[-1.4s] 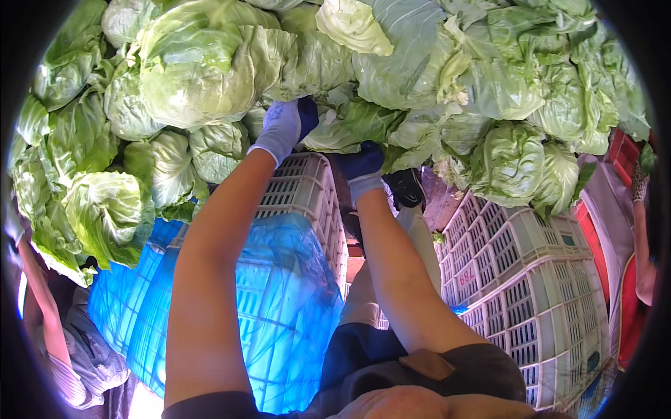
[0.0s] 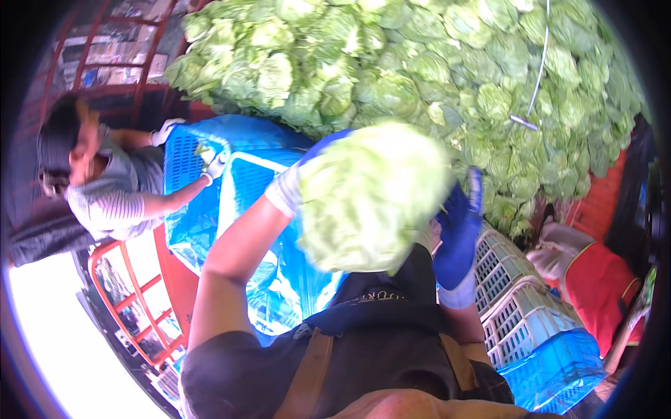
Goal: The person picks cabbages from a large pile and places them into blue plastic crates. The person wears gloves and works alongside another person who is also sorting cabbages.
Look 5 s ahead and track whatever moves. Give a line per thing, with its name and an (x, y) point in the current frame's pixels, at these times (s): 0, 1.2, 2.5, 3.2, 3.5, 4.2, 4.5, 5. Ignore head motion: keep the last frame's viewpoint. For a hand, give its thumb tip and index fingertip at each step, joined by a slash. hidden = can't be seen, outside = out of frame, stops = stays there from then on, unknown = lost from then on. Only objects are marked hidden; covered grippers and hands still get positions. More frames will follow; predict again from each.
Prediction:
small pale green cabbage: (372, 197) hidden hidden (316, 210) stops
large wrinkled cabbage: hidden (419, 177) (274, 238) (265, 194) stops
round pale green cabbage: hidden hidden hidden (386, 92) (386, 92) (392, 108) (419, 59) (298, 253)
left hand: (346, 145)/(375, 130) (392, 163)/(398, 155) (266, 242)/(273, 216) (240, 230)/(258, 221) (354, 115)/(359, 119) (375, 121)/(387, 111) (375, 63)/(396, 50) (271, 272)/(275, 251)
right hand: (463, 190)/(459, 166) (436, 196)/(429, 189) (295, 228)/(285, 190) (326, 169)/(336, 150) (390, 90)/(397, 83) (389, 101)/(400, 87) (443, 34)/(437, 20) (309, 179)/(290, 145)

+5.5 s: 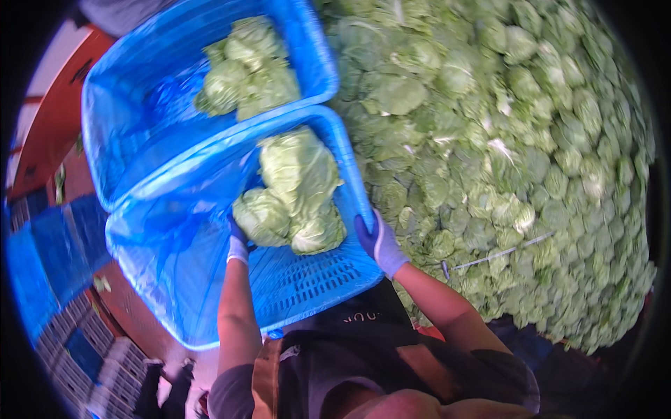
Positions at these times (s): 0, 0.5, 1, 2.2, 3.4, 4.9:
round green cabbage: hidden (394, 95) (376, 103) (245, 190) hidden (241, 189)
left hand: (225, 214)/(247, 214) (329, 142)/(323, 139) (358, 83)/(358, 92) (241, 206)/(212, 181) (415, 202)/(416, 198) (286, 297)/(263, 255)
right hand: (357, 221)/(362, 212) (427, 166)/(434, 157) (408, 96)/(387, 92) (386, 194)/(390, 177) (471, 136)/(477, 131) (342, 199)/(310, 223)

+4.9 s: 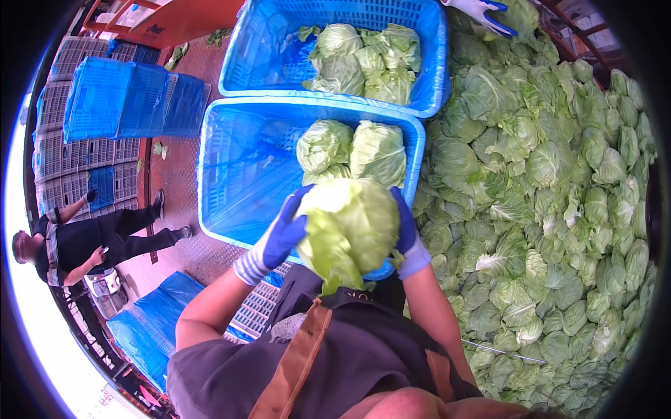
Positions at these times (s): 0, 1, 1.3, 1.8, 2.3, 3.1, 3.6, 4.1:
cabbage with loose outer leaf: (349, 225) (314, 198) hidden hidden hidden hidden (322, 222) (322, 215)
white-ribbed cabbage: (520, 314) (520, 314) (520, 314) (520, 314) (502, 324) (268, 189) (287, 192) (287, 192)
left hand: (309, 222)/(313, 189) (305, 175)/(294, 149) (450, 247)/(458, 237) (514, 290)/(510, 288) (515, 306)/(515, 304) (225, 177)/(250, 170) (321, 240)/(340, 218) (318, 235)/(334, 211)
right hand: (394, 189)/(361, 190) (445, 227)/(459, 226) (492, 285)/(492, 293) (517, 304)/(526, 313) (516, 328)/(513, 325) (407, 212)/(424, 199) (401, 221)/(426, 206) (383, 210)/(406, 196)

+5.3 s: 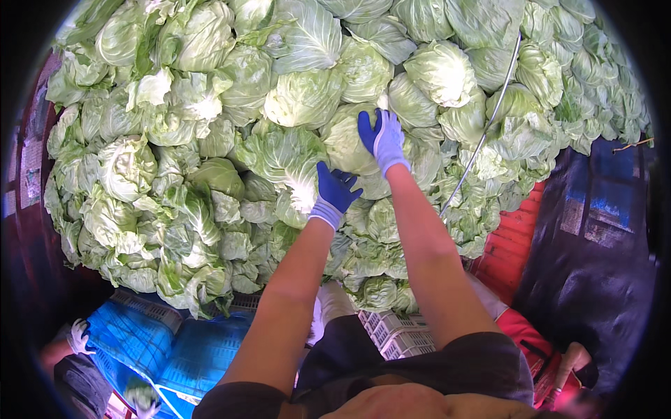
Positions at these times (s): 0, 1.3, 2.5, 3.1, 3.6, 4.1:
pale leafy cabbage: (354, 138) outside hidden hidden hidden (218, 395)
smooth green cabbage: hidden hidden (280, 149) (296, 144) (288, 171) (255, 333)
left hand: (320, 162)/(341, 167) outside (214, 339)/(213, 320) (262, 140)/(284, 152) (254, 169)/(279, 161) (243, 310)/(228, 280)
right hand: (361, 118)/(378, 113) (238, 386)/(214, 375) (312, 167)/(336, 147) (323, 131)/(321, 128) (317, 182)/(320, 171) (279, 393)/(279, 329)

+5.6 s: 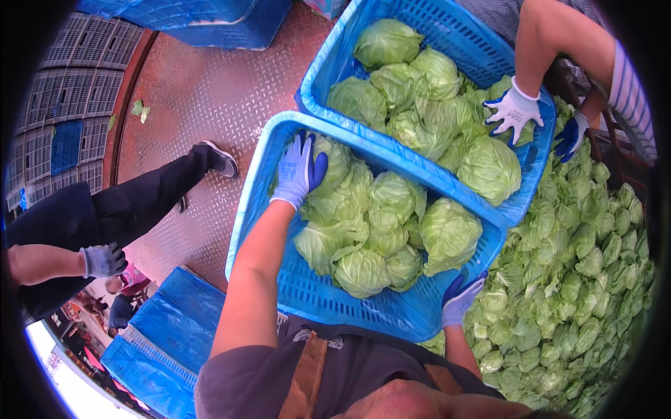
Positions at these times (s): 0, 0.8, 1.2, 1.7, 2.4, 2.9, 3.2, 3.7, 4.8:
whitish oval cabbage: (483, 298) (483, 298) (483, 298) (483, 298) (474, 286) (473, 300) (471, 301) (291, 237) (292, 221)
left hand: (322, 158)/(308, 137) (329, 172)/(328, 155) (312, 150)/(311, 141) (333, 223)/(336, 199) (432, 292)/(437, 282) (445, 302)/(453, 289) (493, 341)/(499, 307) (269, 240)/(260, 220) (362, 291)/(376, 254)
right hand: (463, 278)/(484, 274) (307, 189)/(306, 168) (289, 166)/(294, 144) (422, 290)/(444, 279) (496, 287)/(493, 305) (488, 315)/(494, 310) (500, 326)/(500, 306) (361, 276)/(393, 242) (462, 280)/(455, 283)

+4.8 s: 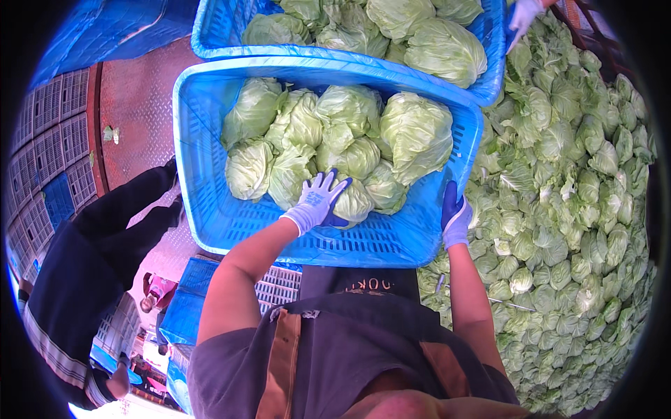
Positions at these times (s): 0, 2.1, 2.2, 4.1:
darker green cabbage: (522, 190) (522, 190) (522, 190) (548, 270)
left hand: (344, 221)/(347, 178) (427, 194)/(422, 188) (447, 186)/(441, 181) (538, 276)/(578, 252)
right hand: (451, 185)/(447, 192) (440, 213)/(433, 211) (460, 210)/(452, 207) (550, 249)/(549, 226)

